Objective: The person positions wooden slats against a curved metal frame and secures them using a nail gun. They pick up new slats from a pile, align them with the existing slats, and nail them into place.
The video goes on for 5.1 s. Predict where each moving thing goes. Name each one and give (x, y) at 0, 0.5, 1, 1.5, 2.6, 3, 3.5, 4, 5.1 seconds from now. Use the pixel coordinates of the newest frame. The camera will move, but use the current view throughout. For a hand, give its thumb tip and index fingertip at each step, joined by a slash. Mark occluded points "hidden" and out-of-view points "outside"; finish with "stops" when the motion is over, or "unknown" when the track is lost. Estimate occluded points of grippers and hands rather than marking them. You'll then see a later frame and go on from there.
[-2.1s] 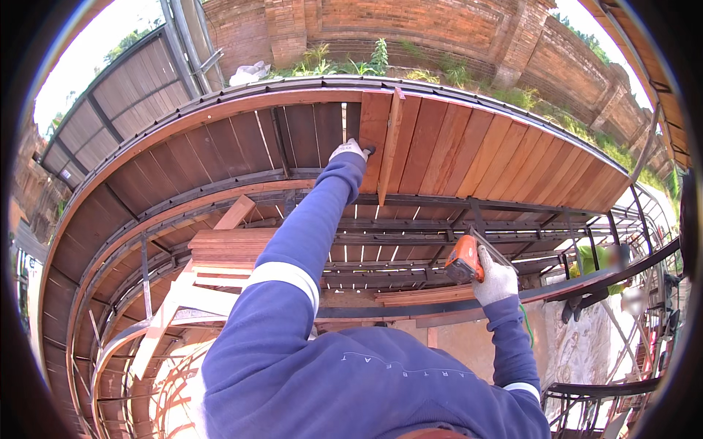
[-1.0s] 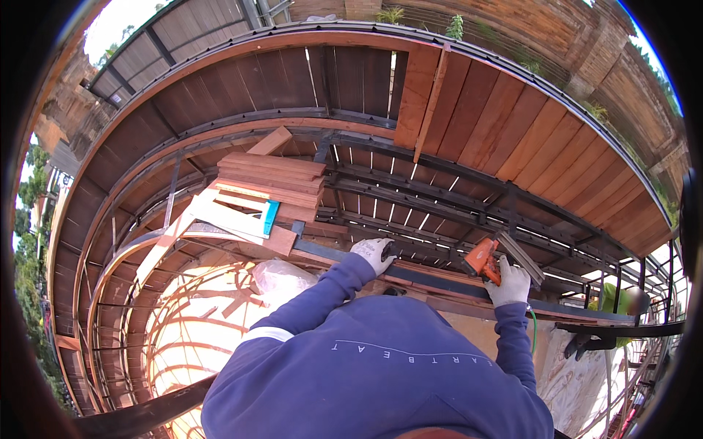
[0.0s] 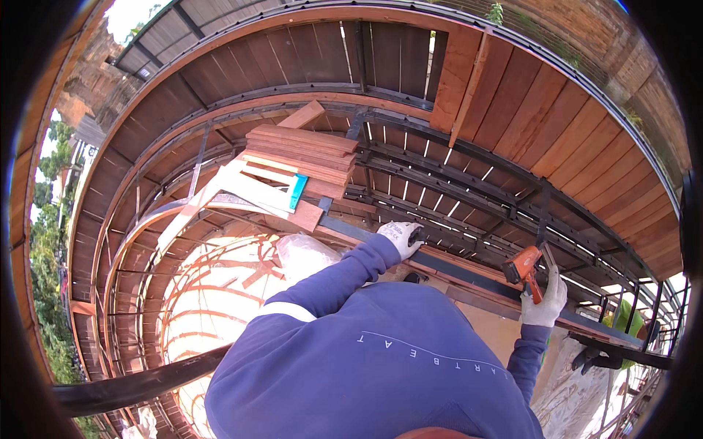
reddish wooden slat: (303, 137) (303, 137) (303, 137) (295, 139) (416, 64) (421, 72) (441, 82) (439, 90) (444, 136)
left hand: (420, 243)/(419, 229) (390, 249)/(394, 240) (325, 235)/(329, 231) (284, 231)/(291, 232) (410, 71)/(415, 62) (414, 81)/(418, 73) (426, 90)/(430, 78) (428, 90)/(432, 79) (401, 121)/(371, 85)
right hand: (529, 292)/(555, 268) (442, 271)/(442, 240) (375, 209)/(372, 182) (316, 154)/(320, 134) (469, 109)/(492, 105) (456, 117)/(471, 121) (462, 54)/(473, 21) (422, 30)/(427, 27) (491, 218)/(500, 196)

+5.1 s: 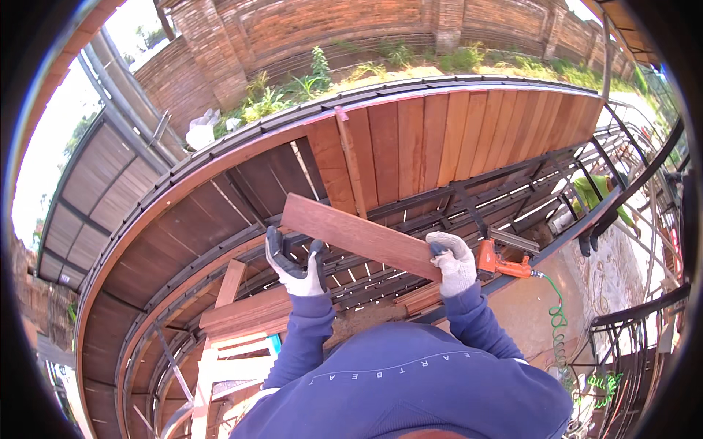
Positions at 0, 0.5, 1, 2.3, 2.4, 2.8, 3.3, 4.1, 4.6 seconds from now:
light brown wooden slat: (353, 164) (353, 164) (353, 164) (349, 161) (346, 161) (357, 180) (422, 240) (318, 161) (322, 160)
reddish wooden slat: (360, 236) (320, 222) (298, 178) (317, 173) (313, 174) (311, 176) (301, 177) (313, 172) (316, 169)
left hand: (317, 245)/(273, 232) (319, 233)/(313, 217) (291, 183)/(291, 168) (317, 198)/(310, 186) (316, 198)/(308, 187) (311, 202)/(306, 191) (308, 205)/(299, 196) (318, 201)/(306, 195) (318, 201)/(313, 193)
right hand: (438, 260)/(432, 239) (414, 295)/(415, 274) (422, 303)/(426, 292) (354, 192)/(369, 182) (352, 191)/(366, 184) (359, 214)/(368, 208) (407, 271)/(412, 264) (327, 191)/(340, 181) (329, 190)/(343, 181)

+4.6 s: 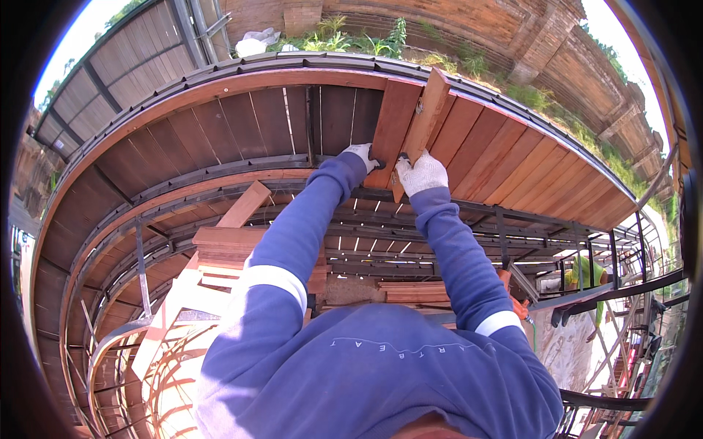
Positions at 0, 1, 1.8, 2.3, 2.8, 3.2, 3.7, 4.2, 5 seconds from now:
orange nail gun: (513, 293) (513, 293) (513, 293) (513, 293) (513, 293) (513, 293) (503, 289) (504, 289) (470, 254)
reddish wooden slat: (391, 132) (393, 133) (400, 130) (401, 134) (391, 131) (376, 134) (384, 131) (384, 132) (390, 133)
left hand: (379, 162)/(376, 152) (380, 164)/(375, 151) (384, 166)/(377, 157) (386, 156)/(376, 145) (381, 152)/(367, 140) (370, 150)/(354, 146) (380, 150)/(363, 151) (377, 150)/(360, 145) (381, 151)/(367, 148)
right hand: (403, 159)/(417, 157) (400, 159)/(417, 156) (400, 159)/(413, 155) (401, 162)/(415, 155) (391, 165)/(411, 156) (475, 258)/(494, 234) (505, 311)/(513, 290) (503, 306)/(510, 298) (441, 274)/(449, 250)

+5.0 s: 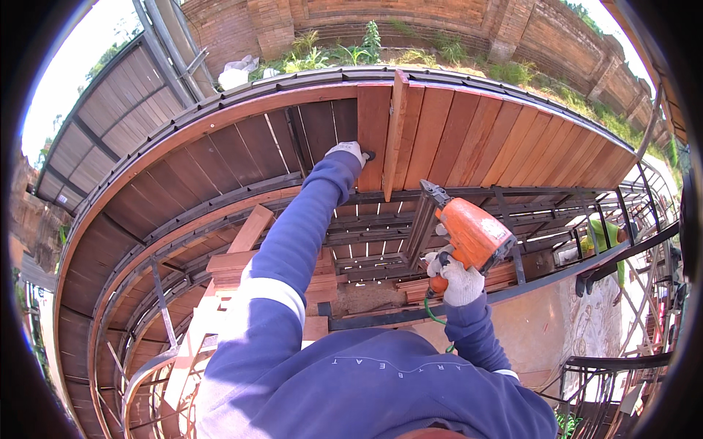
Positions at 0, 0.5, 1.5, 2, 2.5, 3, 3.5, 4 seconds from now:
orange nail gun: (461, 236) (398, 144) (384, 137) (382, 222) (367, 219) (366, 220) (376, 222) (386, 246)
right hand: (442, 261)/(446, 237) (374, 169)/(372, 172) (363, 161)/(369, 155) (374, 241)/(384, 215) (370, 231)/(377, 205) (373, 232)/(378, 217) (385, 234)/(388, 216) (400, 255)/(399, 232)

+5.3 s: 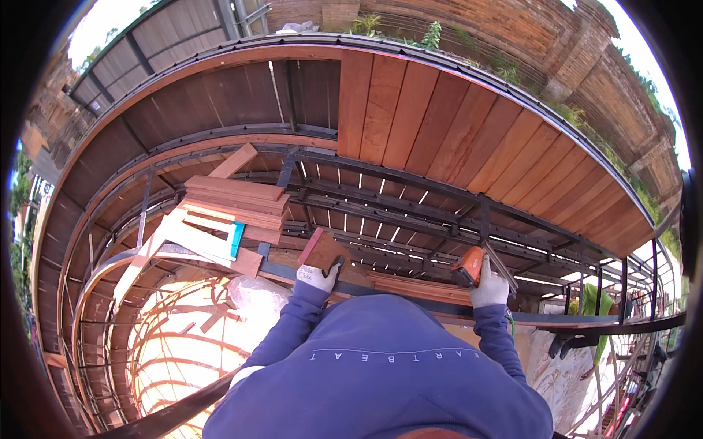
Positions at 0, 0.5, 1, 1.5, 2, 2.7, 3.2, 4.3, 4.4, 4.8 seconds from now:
light brown wooden slat: (324, 252) (329, 244) (310, 255) (349, 264) (383, 241) (369, 236) (360, 242) stops
left hand: (333, 264)/(328, 257) (335, 264)/(327, 262) (316, 264)/(314, 257) (332, 258)/(331, 253) (334, 274)/(330, 255) (345, 276)/(337, 263) stops
right hand: (472, 283)/(488, 256) (467, 290)/(481, 266) (466, 293)/(491, 269) (386, 308)/(402, 263) (388, 304)/(408, 262) (391, 293)/(407, 252) (386, 295)/(402, 254) stops

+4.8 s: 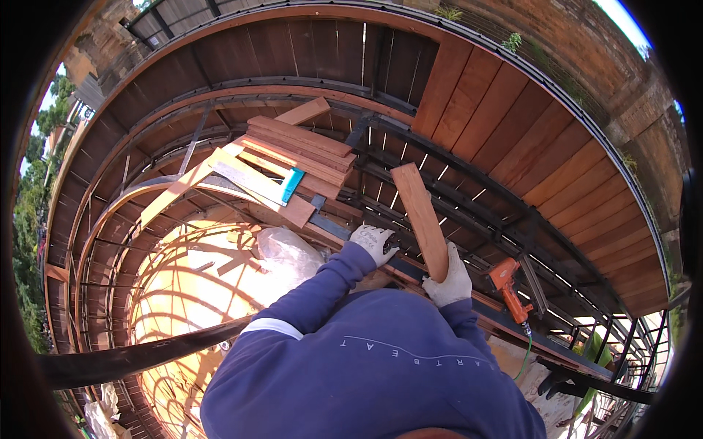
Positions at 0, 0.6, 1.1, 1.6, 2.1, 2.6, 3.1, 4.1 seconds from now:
light brown wooden slat: (423, 221) (447, 217) (460, 217) (462, 213) (451, 209) (451, 207) (458, 215) (459, 212)
left hand: (395, 250)/(391, 234) (361, 247)/(368, 236) (234, 181)/(233, 170) (272, 165)/(269, 150) (273, 168)/(270, 152) (271, 170)/(270, 152) (273, 174)/(273, 154) (306, 143)/(311, 126)
right hand: (429, 281)/(453, 245) (438, 276)/(467, 246) (443, 272)/(475, 248) (434, 265)/(473, 252) (423, 262)/(463, 250) (425, 261)/(465, 248) stops

